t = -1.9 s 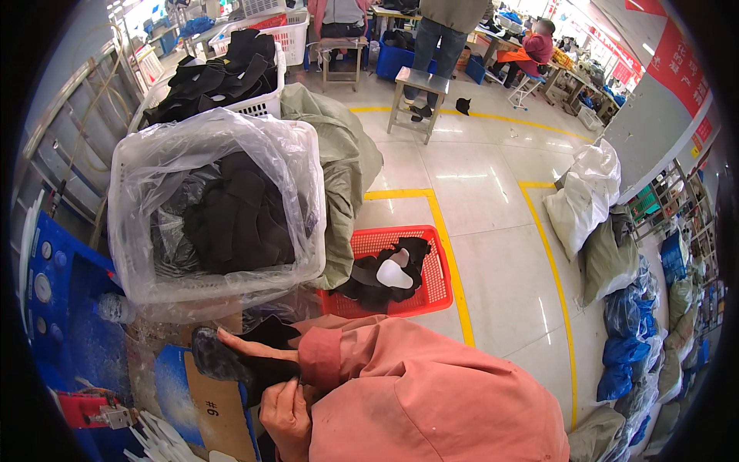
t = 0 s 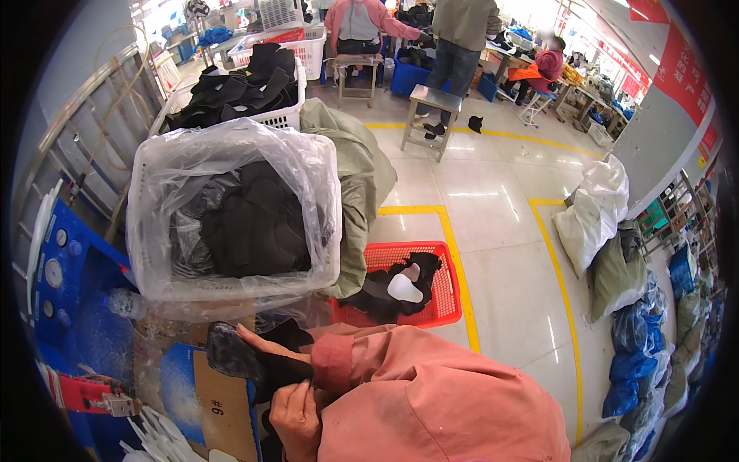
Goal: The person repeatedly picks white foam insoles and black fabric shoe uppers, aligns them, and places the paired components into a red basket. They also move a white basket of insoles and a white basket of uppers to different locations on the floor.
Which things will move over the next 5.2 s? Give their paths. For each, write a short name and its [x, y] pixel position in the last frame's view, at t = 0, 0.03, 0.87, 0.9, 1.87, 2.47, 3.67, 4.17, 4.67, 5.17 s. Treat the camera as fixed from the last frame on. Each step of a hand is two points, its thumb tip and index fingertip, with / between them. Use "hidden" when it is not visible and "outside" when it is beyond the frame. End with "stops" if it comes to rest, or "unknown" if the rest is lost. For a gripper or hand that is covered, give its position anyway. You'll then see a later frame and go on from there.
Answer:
black fabric shoe upper: [259, 360] [258, 360] [259, 363] [259, 363] [259, 361] [260, 362] [178, 382] [179, 383] [190, 386] [187, 410]
right hand: [242, 329]/[226, 341] [242, 329]/[226, 341] [240, 330]/[225, 343] [240, 329]/[225, 343] [248, 335]/[229, 330] [248, 332]/[228, 333] [182, 372]/[178, 397] [179, 370]/[177, 397] [175, 371]/[175, 402] [169, 381]/[169, 415]

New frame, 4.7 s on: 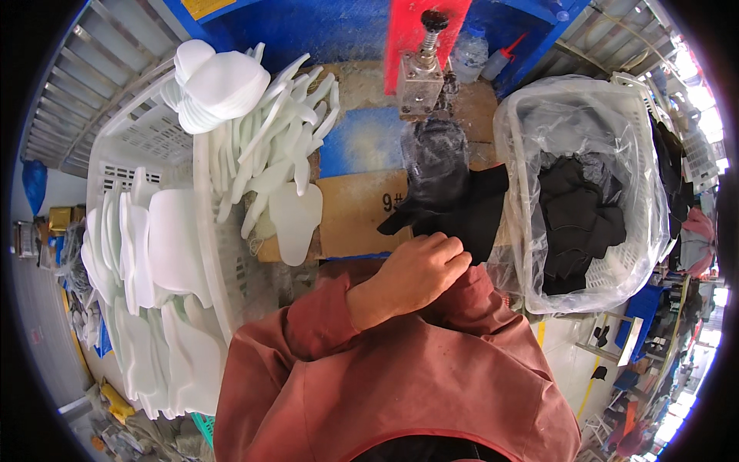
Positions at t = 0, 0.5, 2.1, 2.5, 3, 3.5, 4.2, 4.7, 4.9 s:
black fabric shoe upper: [448, 194] [409, 186] [468, 256] [455, 248] [472, 265] [461, 265] [456, 260] [468, 259] [469, 263]
white foam insole piece: [296, 218] [296, 218] [299, 222] [310, 250] [454, 270] [445, 257] [440, 252] [435, 231] [438, 229]
left hand: [450, 271]/[463, 258] [416, 261]/[429, 251] [291, 194]/[296, 182] [286, 251]/[288, 245] [423, 235]/[429, 225] [417, 219]/[423, 208] [421, 208]/[423, 190] [454, 288]/[479, 275] [451, 279]/[473, 256]
right hand: [455, 165]/[403, 158] [435, 151]/[380, 148] [523, 230]/[472, 211] [508, 227]/[452, 205] [500, 238]/[428, 228] [489, 237]/[426, 223] [482, 235]/[428, 222] [489, 230]/[439, 213] [491, 228]/[436, 213]

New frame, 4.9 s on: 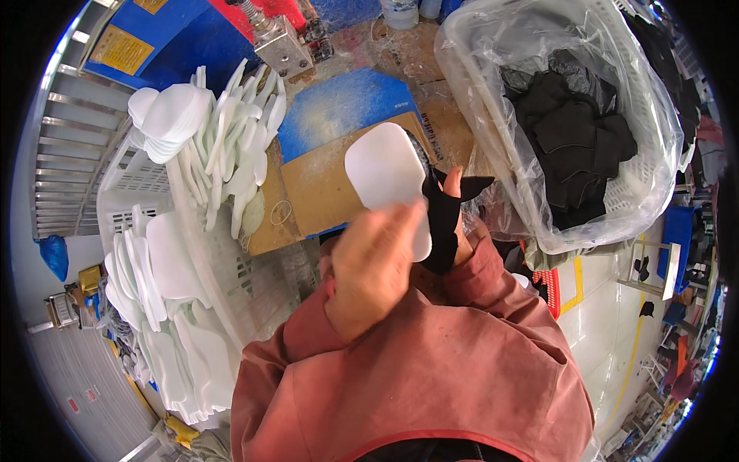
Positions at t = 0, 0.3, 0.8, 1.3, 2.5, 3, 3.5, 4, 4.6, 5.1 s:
black fabric shoe upper: [440, 208] [431, 215] [429, 226] [459, 224] [432, 211] [514, 264] [582, 339] [545, 314] [498, 283] [498, 283]
white foam insole piece: [389, 179] [388, 187] [380, 181] [410, 185] [406, 174] [535, 208] [611, 311] hidden hidden hidden
left hand: [404, 228]/[415, 195] [399, 196]/[401, 164] [400, 187]/[407, 162] [370, 202]/[368, 202] [350, 206]/[328, 145] [539, 283]/[557, 237] [506, 305]/[528, 284] [458, 265]/[467, 238] [375, 221]/[380, 196] [406, 227]/[413, 206]
right hand: [455, 164]/[389, 163] [444, 172]/[387, 166] [415, 167]/[389, 161] [439, 167]/[399, 165] [420, 200]/[375, 197] [535, 258]/[495, 250] [578, 295]/[577, 294] [523, 281]/[521, 274] [486, 278]/[487, 283] [476, 284]/[475, 284]

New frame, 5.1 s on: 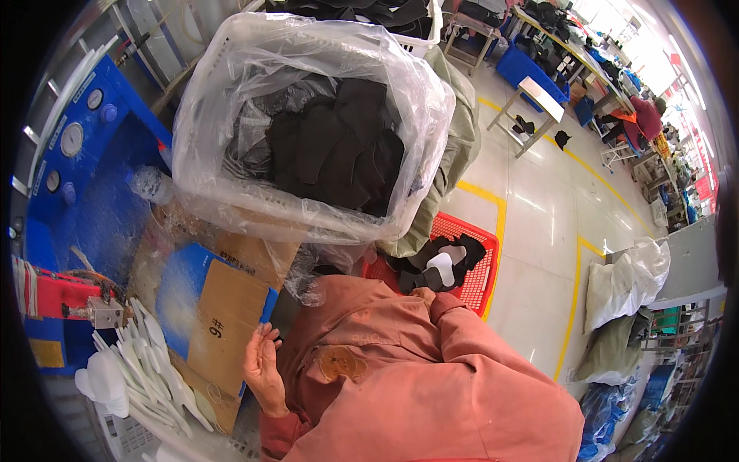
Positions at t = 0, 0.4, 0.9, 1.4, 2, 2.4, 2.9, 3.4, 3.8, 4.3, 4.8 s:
left hand: [266, 342]/[260, 324] [266, 347]/[262, 330] [273, 335]/[274, 320] [273, 334]/[273, 319] [274, 342]/[274, 325] [280, 341]/[279, 324] [284, 339]/[284, 324] [288, 337]/[289, 322] [291, 339]/[293, 324] [249, 377]/[234, 362] [212, 381]/[201, 367]
right hand: [408, 298]/[408, 298] [411, 300]/[411, 301] [407, 303]/[409, 304] [405, 305]/[408, 304] [406, 299]/[403, 297] [403, 298]/[402, 297] [401, 298]/[402, 299] [415, 290]/[419, 295] [440, 271]/[437, 278] [320, 294]/[312, 294] [276, 304]/[272, 301]

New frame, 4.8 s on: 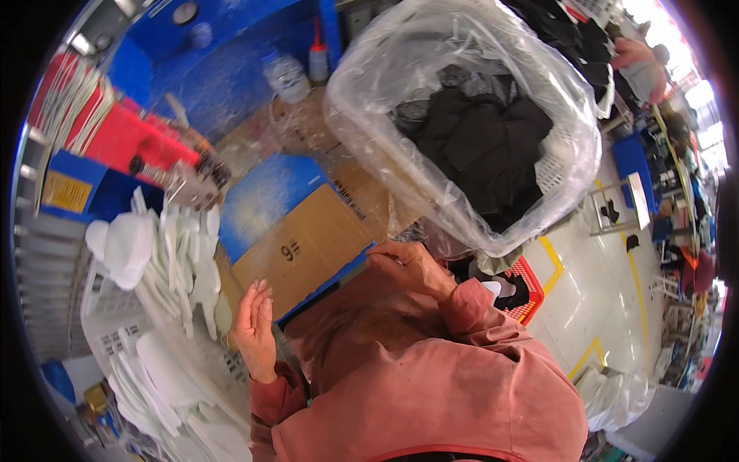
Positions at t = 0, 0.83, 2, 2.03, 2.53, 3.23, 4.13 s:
stack of white foam insoles: [121, 247] [121, 247] [122, 247] [122, 246] [154, 335] [244, 334] [323, 318]
left hand: [264, 302]/[257, 282] [233, 292]/[218, 274] [113, 252]/[97, 258] [112, 254]/[96, 261] [133, 363]/[121, 335] [239, 349]/[222, 328] [226, 332]/[228, 299]
right hand: [377, 261]/[371, 254] [377, 279]/[373, 280] [345, 281]/[343, 278] [345, 280]/[343, 277] [273, 275]/[255, 246] [264, 321]/[252, 285] [359, 331]/[321, 279]

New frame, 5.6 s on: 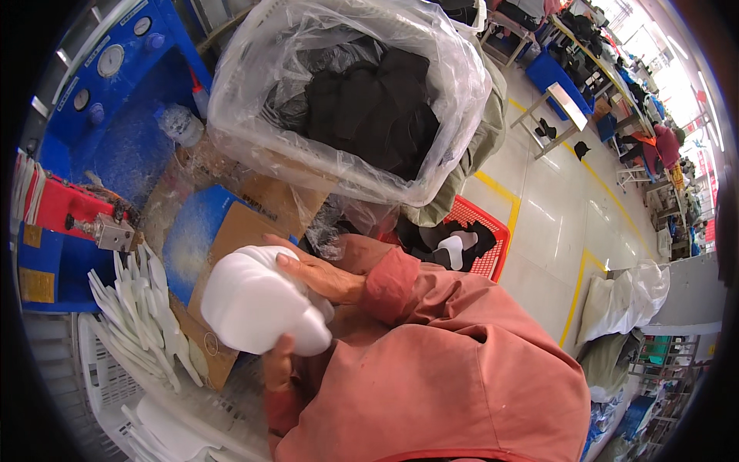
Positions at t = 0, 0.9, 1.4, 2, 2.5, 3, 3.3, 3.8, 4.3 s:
stack of white foam insoles: [263, 303] [278, 247] [274, 238] [322, 204] [302, 222] [300, 226] [301, 226] [295, 229] [302, 232]
left hand: [288, 332]/[282, 318] [297, 283]/[283, 254] [292, 275]/[291, 249] [312, 272]/[301, 225] [303, 258]/[321, 241] [323, 264]/[318, 237] [326, 270]/[310, 238] [319, 266]/[303, 246] [314, 274]/[299, 251]
right hand: [283, 256]/[269, 241] [348, 277]/[322, 219] [313, 276]/[319, 200] [355, 246]/[358, 185] [333, 271]/[355, 192] [331, 262]/[345, 190] [334, 257]/[335, 204] [330, 257]/[330, 204] [339, 263]/[343, 206]

